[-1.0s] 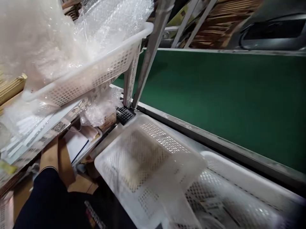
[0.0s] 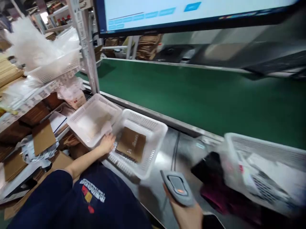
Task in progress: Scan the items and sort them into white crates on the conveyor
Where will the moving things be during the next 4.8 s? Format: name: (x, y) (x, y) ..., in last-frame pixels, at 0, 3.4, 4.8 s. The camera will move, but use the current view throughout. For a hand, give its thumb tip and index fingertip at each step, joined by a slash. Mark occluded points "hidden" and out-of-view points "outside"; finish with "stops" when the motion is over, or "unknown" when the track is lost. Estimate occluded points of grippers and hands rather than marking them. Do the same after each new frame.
gray handheld barcode scanner: (177, 187) (134, 138) (152, 158)
small clear plastic packet: hidden (126, 116) (135, 136)
left hand: (114, 146)/(116, 137) (122, 116)/(123, 115) unknown
right hand: (166, 185)/(174, 186) (140, 150)/(139, 137) (156, 168)/(151, 158)

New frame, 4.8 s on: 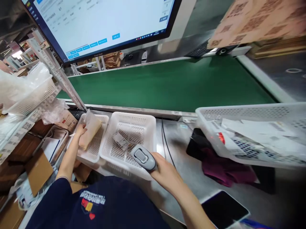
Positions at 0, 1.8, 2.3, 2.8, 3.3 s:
gray handheld barcode scanner: (143, 157) (195, 136) (189, 151) (179, 152) (160, 151)
large white plastic pouch: hidden (108, 142) (101, 152) (125, 152) (120, 148)
right hand: (149, 166)/(142, 157) (181, 154)/(178, 142) (162, 161)/(154, 131) (156, 162)/(154, 143) (162, 156)/(155, 138)

